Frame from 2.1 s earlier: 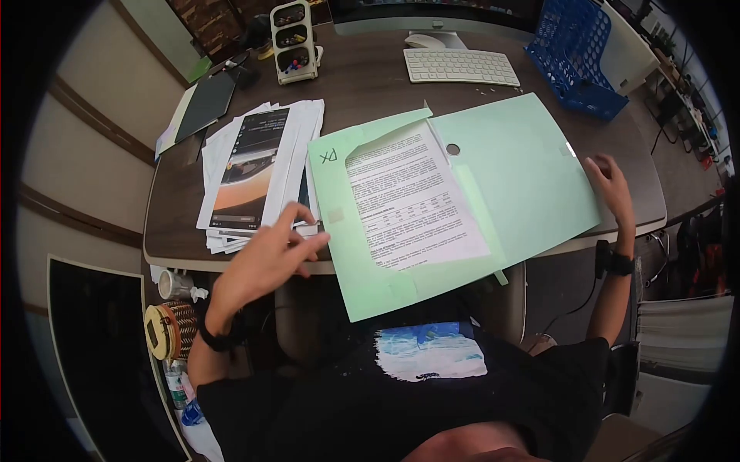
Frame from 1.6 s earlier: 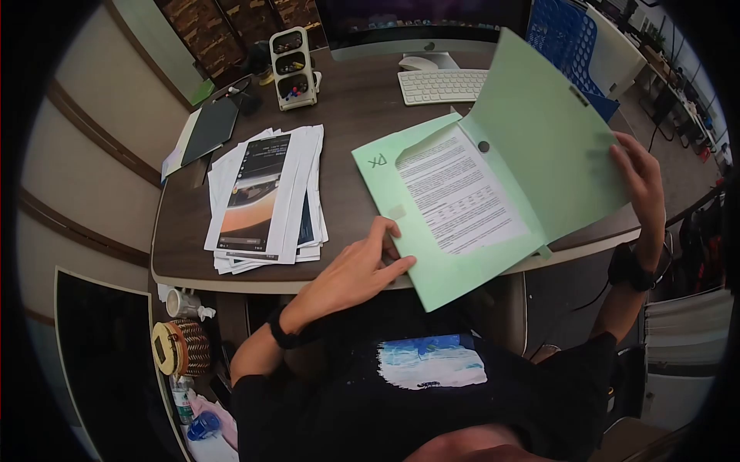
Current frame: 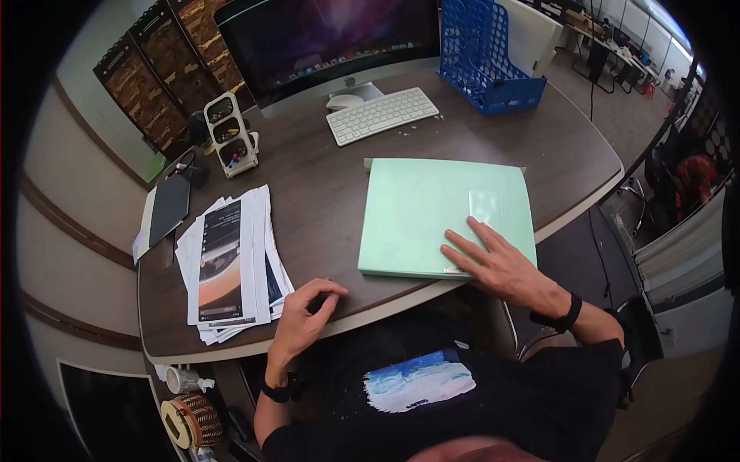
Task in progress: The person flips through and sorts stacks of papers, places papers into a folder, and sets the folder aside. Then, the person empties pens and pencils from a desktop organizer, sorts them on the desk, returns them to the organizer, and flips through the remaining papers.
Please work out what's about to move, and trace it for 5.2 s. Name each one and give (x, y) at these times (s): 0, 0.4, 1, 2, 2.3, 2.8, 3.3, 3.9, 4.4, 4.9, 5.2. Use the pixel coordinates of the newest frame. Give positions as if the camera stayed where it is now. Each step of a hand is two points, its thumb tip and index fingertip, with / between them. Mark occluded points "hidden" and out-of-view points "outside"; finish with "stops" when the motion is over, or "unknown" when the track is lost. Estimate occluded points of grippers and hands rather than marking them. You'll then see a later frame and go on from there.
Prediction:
light green folder: (446, 217) (455, 196) (570, 54) (496, 28) (493, 33) (484, 33) stops
stack of printed papers: (231, 262) (231, 262) (231, 262) (231, 262) (231, 262) (231, 262) (237, 272) (275, 250) (301, 241) (285, 165) (304, 189)
left hand: (337, 298)/(343, 292) (331, 288)/(336, 283) (332, 289)/(337, 285) (325, 292)/(330, 284) (324, 293)/(329, 285) (296, 294)/(296, 277) (203, 278)/(177, 285) (231, 256)/(216, 250) (266, 258)/(255, 234) (257, 224)/(242, 204) (242, 212)/(211, 180)
right hand: (480, 276)/(446, 249) (505, 241)/(485, 207) (599, 76)/(601, 71) (506, 31)/(520, 33) (492, 56)/(510, 51) (479, 98)/(488, 85) (434, 153)/(430, 151) (343, 214)/(341, 205) (330, 218)/(324, 188) (329, 161)/(328, 160) (334, 167)/(329, 151)

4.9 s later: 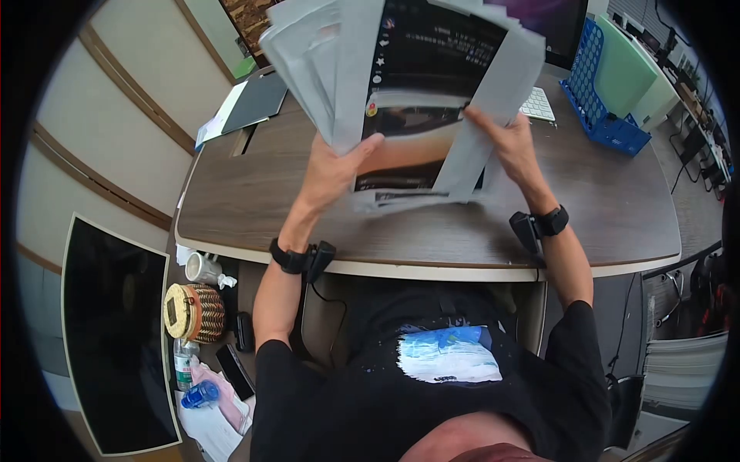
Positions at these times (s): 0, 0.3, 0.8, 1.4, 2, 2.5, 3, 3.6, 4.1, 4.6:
stack of printed papers: (410, 102) (421, 130) (415, 116) (412, 115) (406, 115) (414, 119) (419, 114) (428, 113) (442, 104) (430, 135)
left hand: (376, 141)/(365, 116) (369, 123)/(346, 80) (387, 105)/(362, 74) (381, 115)/(369, 107) (332, 57)/(301, 42) (356, 34)/(335, 15) (377, 64)/(353, 52) (409, 155)/(407, 142) (407, 175)/(412, 159) (399, 185)/(404, 179)
right hand: (468, 114)/(464, 114) (472, 122)/(468, 106) (466, 106)/(469, 101) (447, 127)/(453, 112) (448, 131)/(455, 121) (447, 132)/(455, 112) (461, 137)/(464, 127) (466, 140)/(470, 133) (479, 131)/(475, 126) (463, 145)/(457, 150)

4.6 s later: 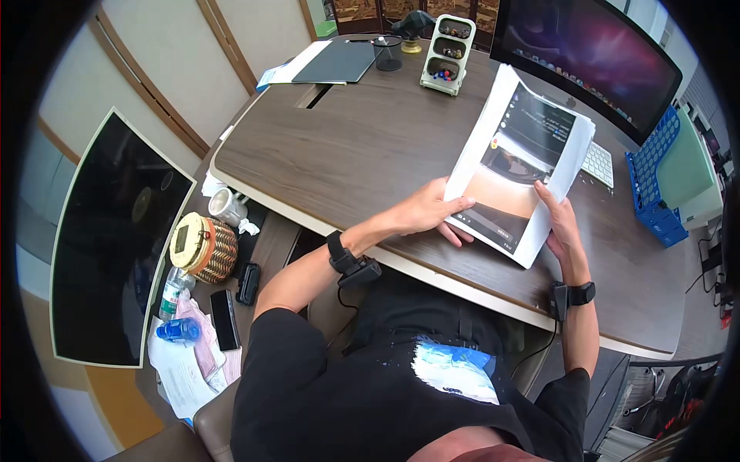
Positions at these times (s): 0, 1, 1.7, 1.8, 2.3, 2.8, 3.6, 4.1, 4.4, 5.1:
stack of printed papers: (523, 164) (489, 200) (355, 77) (319, 73) (300, 129) stops
left hand: (476, 199)/(477, 194) (438, 207)/(440, 212) (301, 112)/(308, 113) (271, 110)/(278, 110) (279, 121)/(273, 114) (414, 128)/(411, 119) (412, 86)/(428, 96) (417, 108)/(424, 112) (418, 115)/(420, 113) (428, 121)/(421, 114)
right hand: (539, 182)/(529, 184) (546, 182)/(535, 182) (563, 173)/(549, 160) (569, 172)/(555, 156) (594, 294)/(605, 266) (597, 361)/(595, 371) (548, 172)/(540, 169) (538, 182)/(530, 180) (538, 182)/(529, 181) unknown

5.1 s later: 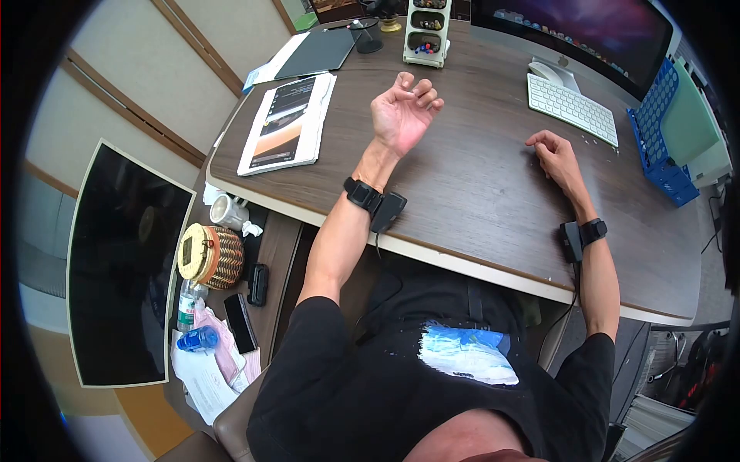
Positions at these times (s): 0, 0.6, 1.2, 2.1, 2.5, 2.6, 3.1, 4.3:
left hand: (410, 95)/(403, 89) (409, 94)/(403, 87) (412, 93)/(403, 86) (406, 92)/(401, 87) (408, 93)/(401, 88) (418, 93)/(411, 87) (463, 132)/(461, 127) (463, 136)/(463, 130)

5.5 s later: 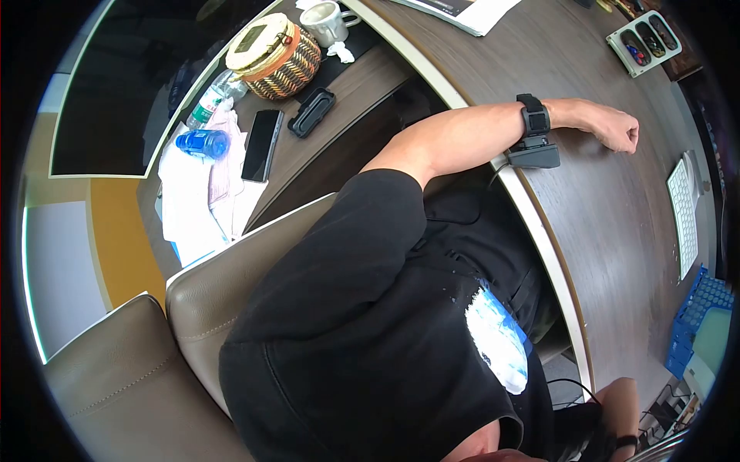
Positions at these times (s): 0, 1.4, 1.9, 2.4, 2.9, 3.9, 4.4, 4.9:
left hand: (626, 151)/(625, 146) (634, 155)/(631, 149) (648, 182)/(643, 183) (636, 196)/(645, 207) (635, 199)/(645, 207) (642, 197)/(642, 210) (641, 196)/(639, 208) (636, 200)/(634, 210)
right hand: (679, 406)/(680, 390) (660, 221)/(663, 223) (651, 212)/(645, 198) (648, 210)/(640, 201) (647, 212)/(640, 205) (650, 215)/(638, 203) (648, 215)/(637, 201) (643, 214)/(632, 204)

